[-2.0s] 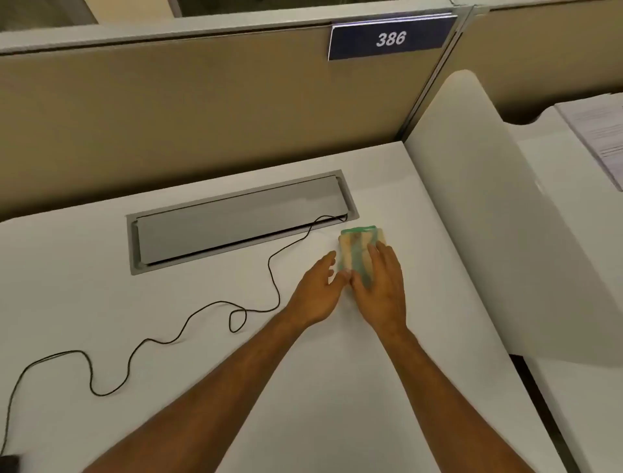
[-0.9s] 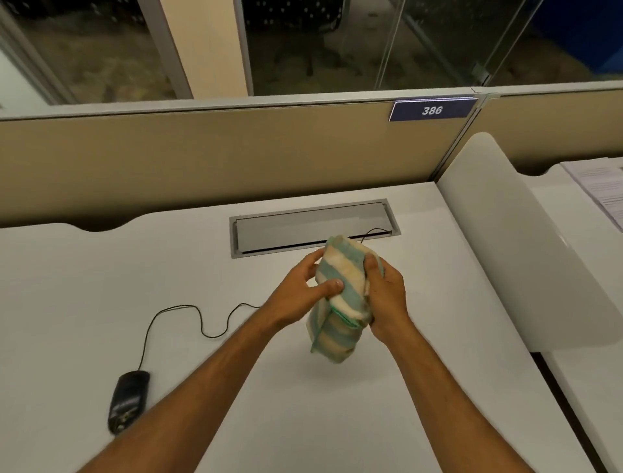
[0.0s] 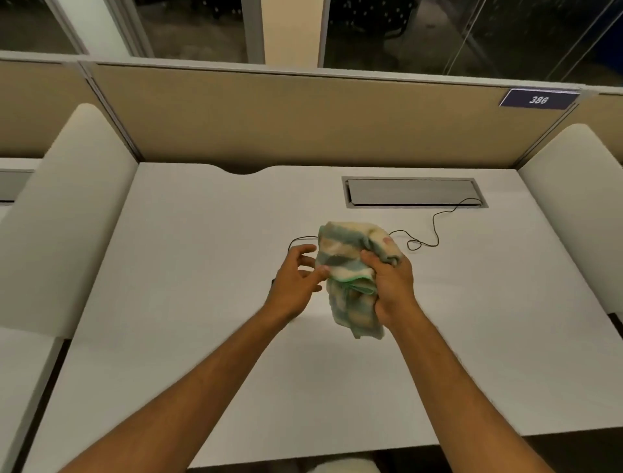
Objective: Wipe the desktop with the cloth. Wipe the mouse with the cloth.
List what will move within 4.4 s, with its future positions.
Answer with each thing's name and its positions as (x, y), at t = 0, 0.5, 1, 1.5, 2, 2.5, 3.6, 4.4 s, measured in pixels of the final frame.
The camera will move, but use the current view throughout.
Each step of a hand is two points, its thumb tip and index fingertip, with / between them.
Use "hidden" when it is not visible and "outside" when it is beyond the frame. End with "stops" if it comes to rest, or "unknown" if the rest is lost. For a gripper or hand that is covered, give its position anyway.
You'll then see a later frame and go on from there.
green and yellow striped cloth: (353, 273) (339, 288) (328, 297) (340, 308) (325, 308) (324, 284) (328, 297) (314, 274)
left hand: (329, 266)/(319, 248) (284, 326)/(271, 275) (290, 321)/(274, 277) stops
right hand: (362, 253)/(364, 242) (322, 281)/(314, 272) (307, 309)/(295, 287) (320, 309)/(313, 285) (302, 327)/(290, 307) (305, 296)/(290, 274) (309, 303)/(300, 289) (306, 268)/(298, 264)

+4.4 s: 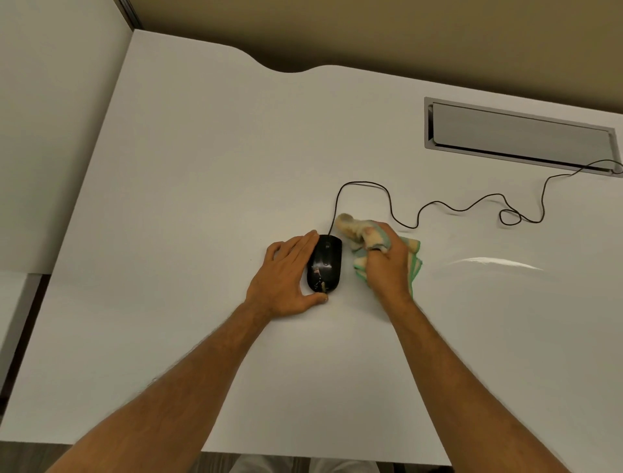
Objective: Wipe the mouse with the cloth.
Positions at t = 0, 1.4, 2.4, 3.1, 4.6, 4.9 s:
green and yellow striped cloth: (378, 246) (374, 305) (307, 314) (278, 273) (290, 262) (288, 274)
black wired mouse: (324, 263) (324, 261) (351, 280) (351, 280) (332, 275) (333, 269)
left hand: (329, 297)/(313, 235) (332, 290)/(313, 235) (312, 312)/(313, 287) (242, 255)/(268, 255) (292, 276)/(310, 248) (283, 302)/(316, 273)
right hand: (366, 235)/(355, 226) (341, 321)/(327, 294) (286, 336)/(285, 293) (311, 286)/(312, 259) (331, 293)/(326, 243) (330, 292)/(326, 245)

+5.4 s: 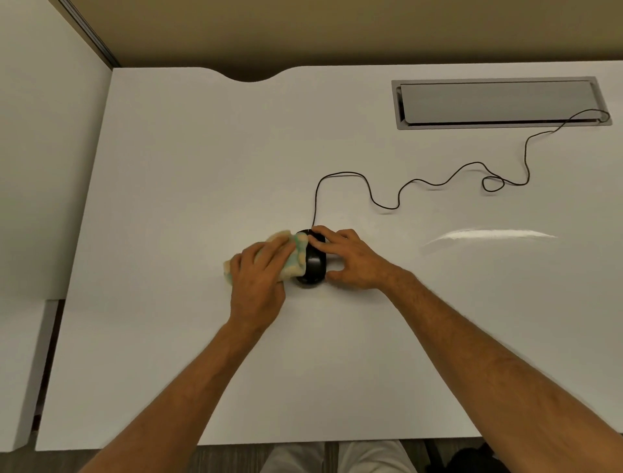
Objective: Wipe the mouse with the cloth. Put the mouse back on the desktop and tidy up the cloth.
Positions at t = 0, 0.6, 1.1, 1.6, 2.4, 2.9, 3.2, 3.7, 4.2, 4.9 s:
green and yellow striped cloth: (273, 258) (288, 296) (280, 249) (280, 277) (281, 299) (333, 303) (366, 285) (348, 276) (348, 285) (402, 330)
black wired mouse: (312, 257) (309, 255) (312, 261) (310, 255) (306, 257) (310, 252) (307, 260) (303, 250) (292, 242) (305, 248)
left hand: (271, 277)/(287, 245) (290, 332)/(315, 304) (294, 258)/(297, 230) (278, 292)/(292, 265) (282, 294)/(294, 284) (332, 302)/(325, 270) (317, 285)/(294, 244) (318, 271)/(273, 225) (306, 266)/(266, 219) (327, 278)/(283, 232)
right hand: (328, 274)/(309, 237) (325, 260)/(311, 234) (324, 261)/(312, 235) (323, 260)/(310, 233) (322, 262)/(311, 230) (319, 307)/(323, 267) (365, 260)/(363, 249) (344, 259)/(342, 245) (338, 269)/(333, 257) (392, 300)/(387, 284)

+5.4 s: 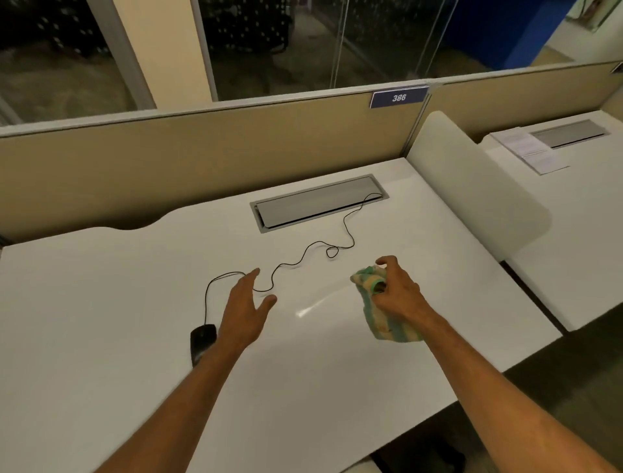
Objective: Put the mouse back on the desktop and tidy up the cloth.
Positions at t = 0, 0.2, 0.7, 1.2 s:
green and yellow striped cloth: (383, 307) (405, 265) (416, 212) (413, 202)
left hand: (273, 296)/(255, 271) (327, 261)/(315, 237) (412, 213)/(400, 206) (406, 203)/(396, 195)
right hand: (373, 294)/(376, 267) (401, 253)/(401, 238) (425, 205)/(427, 196) (426, 200)/(429, 191)

